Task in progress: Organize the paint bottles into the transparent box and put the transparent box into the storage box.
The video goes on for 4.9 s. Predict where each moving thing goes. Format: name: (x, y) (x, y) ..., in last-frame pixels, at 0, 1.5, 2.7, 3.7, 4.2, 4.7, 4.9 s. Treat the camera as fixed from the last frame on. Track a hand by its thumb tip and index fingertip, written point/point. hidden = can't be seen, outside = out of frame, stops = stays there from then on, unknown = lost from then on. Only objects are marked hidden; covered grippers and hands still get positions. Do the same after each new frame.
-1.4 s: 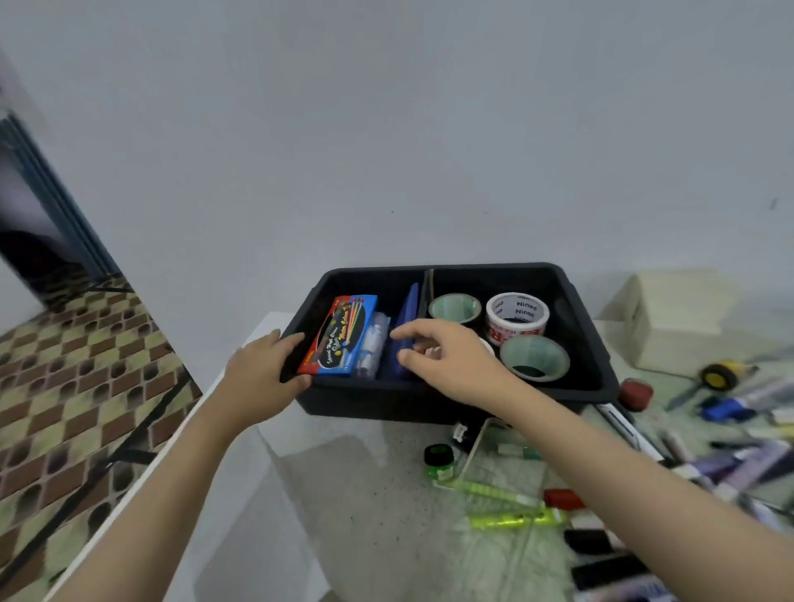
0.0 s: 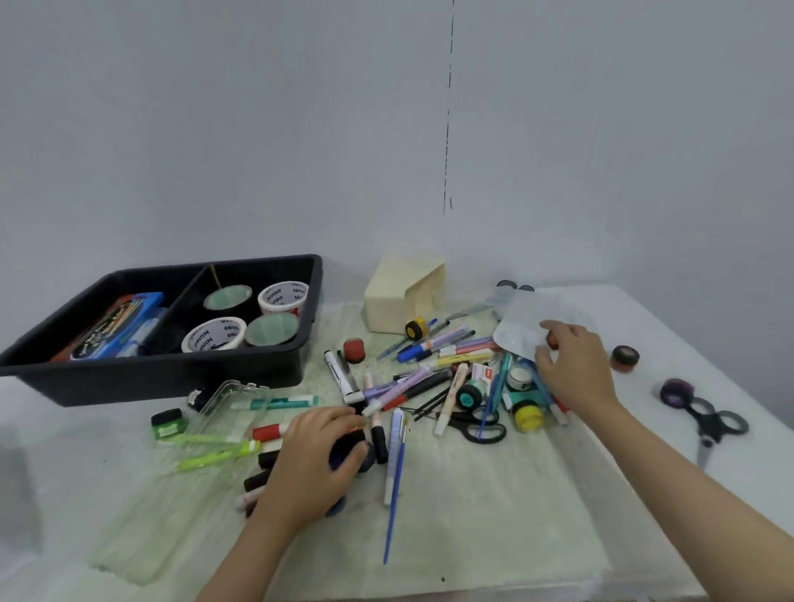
transparent box base: hidden (483, 344) (503, 480) stops
yellow paint bottle: (527, 416) (527, 416) (527, 416) (527, 416) (528, 414) (594, 428) (597, 447)
teal paint bottle: (470, 396) (470, 396) (470, 396) (470, 396) (471, 395) (475, 384) (508, 386)
left hand: (367, 442)/(372, 422) (388, 356)/(385, 310) (477, 570)/(455, 445) (458, 431)/(456, 407) (478, 399)/(474, 371) (486, 389)/(491, 370) (511, 391)/(527, 370)
right hand: (543, 348)/(546, 325) (558, 302)/(552, 307) (610, 473)/(606, 433) (590, 439)/(584, 412) (511, 405)/(524, 387) (594, 433)/(577, 395) (599, 458)/(590, 428)

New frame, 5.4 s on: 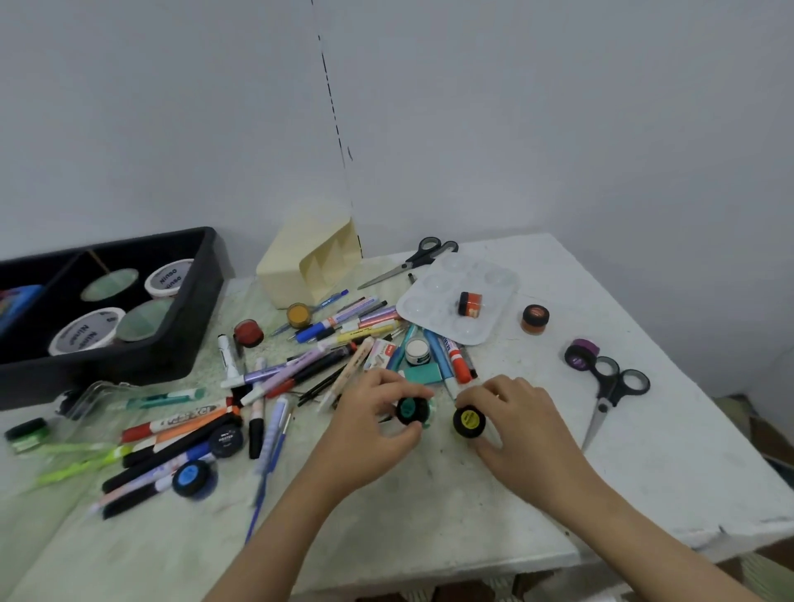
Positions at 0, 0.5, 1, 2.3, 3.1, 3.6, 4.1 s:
teal paint bottle: (412, 410) (435, 427) stops
white paint bottle: (417, 353) (417, 353) (417, 353) (363, 406) (370, 442) hidden hidden
brown paint bottle: (535, 319) (535, 319) (535, 319) (411, 423) (402, 434) stops
purple paint bottle: (581, 354) (581, 354) (581, 354) (581, 354) (581, 354) (579, 345) (577, 336)
left hand: (420, 420)/(438, 389) (440, 438)/(450, 402) (444, 425)/(451, 401) (376, 428)/(370, 393) (377, 453)/(373, 408) (441, 368)/(430, 327) (465, 314)/(471, 279)
right hand: (476, 449)/(459, 414) (462, 424)/(444, 400) (461, 419)/(443, 384) (423, 442)/(400, 420) (415, 440)/(393, 421) (558, 373)/(547, 346) (564, 334)/(557, 325)

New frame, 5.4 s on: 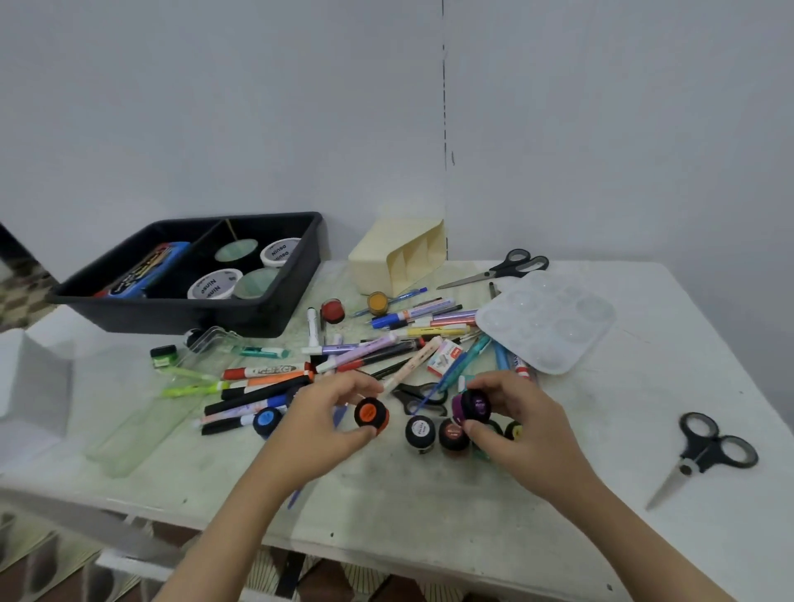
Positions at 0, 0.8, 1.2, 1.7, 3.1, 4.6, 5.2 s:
orange paint bottle: (371, 415) (356, 431) (354, 430) stops
purple paint bottle: (471, 406) (384, 435) (387, 432) stops
light blue paint bottle: (268, 422) (268, 422) (268, 422) hidden (346, 454) (355, 460) (355, 460)
black paint bottle: (300, 397) (300, 397) (300, 397) hidden (404, 443) (386, 461) (386, 461)
left hand: (378, 428)/(389, 389) (365, 440)/(373, 415) (356, 435)/(367, 413) (297, 424)/(308, 402) (345, 470)/(355, 434) (335, 416)/(345, 405) (322, 320)/(339, 288)
right hand: (466, 428)/(464, 390) (382, 447)/(375, 421) (384, 437)/(378, 412) (385, 439)/(366, 404) (388, 457)/(395, 420) (376, 405)/(384, 412) (372, 302)/(368, 284)

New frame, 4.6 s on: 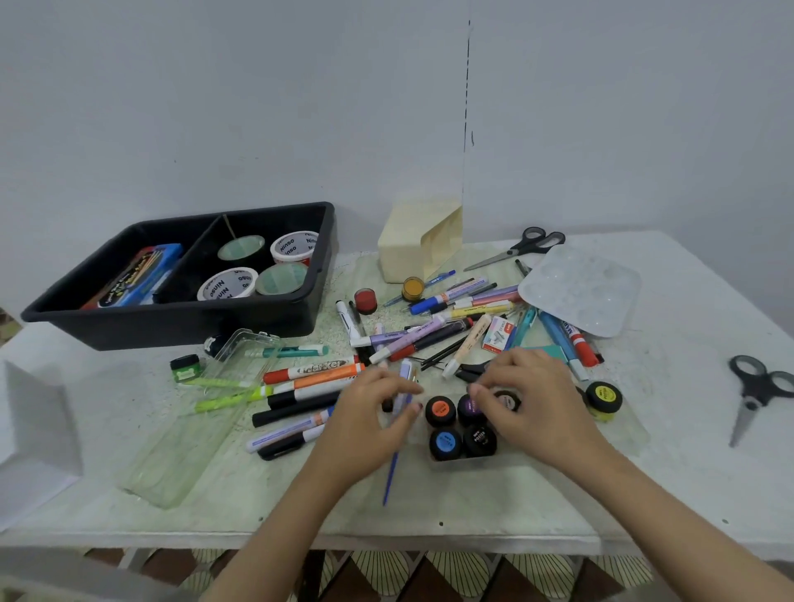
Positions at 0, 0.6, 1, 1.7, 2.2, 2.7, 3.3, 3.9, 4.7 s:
red paint bottle: (365, 300) (366, 299) (370, 291) (485, 398) (514, 430) stops
ochre paint bottle: (412, 289) (410, 289) (425, 290) (559, 404) (569, 431) (568, 432) (567, 433) (560, 438) (553, 437)
left hand: (419, 402)/(428, 390) (360, 311)/(372, 277) (378, 292)/(373, 283) (495, 420)/(513, 381) (526, 452)/(535, 406) (531, 439)/(533, 408) (533, 443)/(529, 423) (531, 436)/(534, 405) (525, 437)/(523, 413)
right hand: (466, 384)/(470, 391) (411, 287)/(401, 270) (424, 293)/(420, 278) (557, 425)/(551, 379) (561, 449)/(555, 409) (559, 447)/(554, 413) (554, 441)/(544, 406) (555, 447)/(542, 415) (558, 432)/(542, 404)

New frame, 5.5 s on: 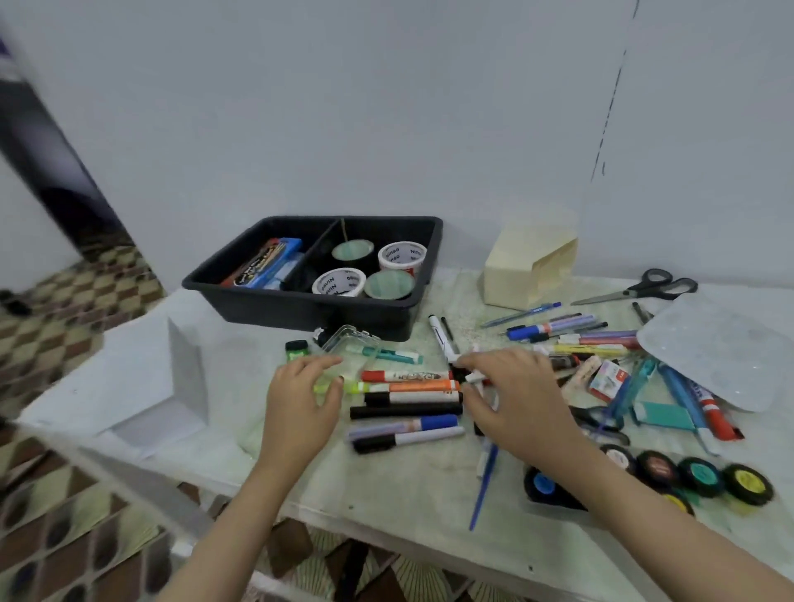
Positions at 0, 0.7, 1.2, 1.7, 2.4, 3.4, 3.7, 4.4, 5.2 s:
transparent box lid: (313, 391) (313, 391) (313, 391) (313, 391) (313, 391) (313, 391) (313, 391) (313, 391) (450, 334)
green paint bottle: (296, 350) (298, 348) (280, 338) (370, 348) (722, 506) (736, 522) (738, 524) (732, 521) (732, 521)
dark blue paint bottle: (323, 336) (318, 334) (315, 332) (472, 372) outside outside (780, 533) (791, 533) (791, 533)
left hand: (335, 380)/(339, 360) (297, 347)/(294, 339) (284, 341)/(277, 330) (373, 365)/(369, 338) (736, 528)/(744, 480) (735, 529)/(721, 493) (733, 531)/(724, 494) (374, 412)/(376, 381) (425, 350)/(444, 323)
right hand: (462, 381)/(452, 365) (320, 380)/(318, 349) (317, 348)/(319, 332) (459, 379)/(455, 358) outside outside/(763, 501) outside/(754, 509) (792, 514)/(752, 482) (729, 452)/(695, 431)

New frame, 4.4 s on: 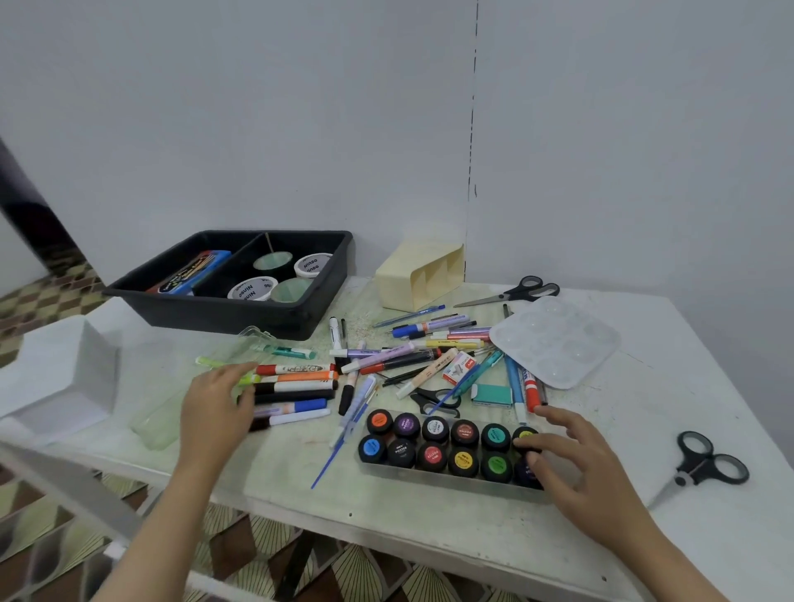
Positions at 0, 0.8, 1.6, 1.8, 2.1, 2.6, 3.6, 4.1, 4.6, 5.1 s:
transparent box lid: (198, 385) (314, 329) (466, 379) (474, 404) (457, 429) (451, 439) stops
left hand: (245, 395)/(250, 369) (272, 338)/(284, 315) (411, 413)/(424, 340) (408, 449)/(419, 362) (392, 460)/(408, 386) (385, 471)/(400, 399) (364, 452)/(348, 387) (368, 452)/(355, 388) (369, 442)/(354, 385) (398, 480)/(362, 395)
right hand: (530, 456)/(511, 435) (489, 411)/(475, 397) (534, 384)/(540, 338) (555, 410)/(571, 369) (536, 433)/(551, 401) (521, 462)/(541, 428) (518, 466)/(559, 437) (527, 463)/(544, 436) (526, 463)/(543, 431) (514, 462)/(540, 427)

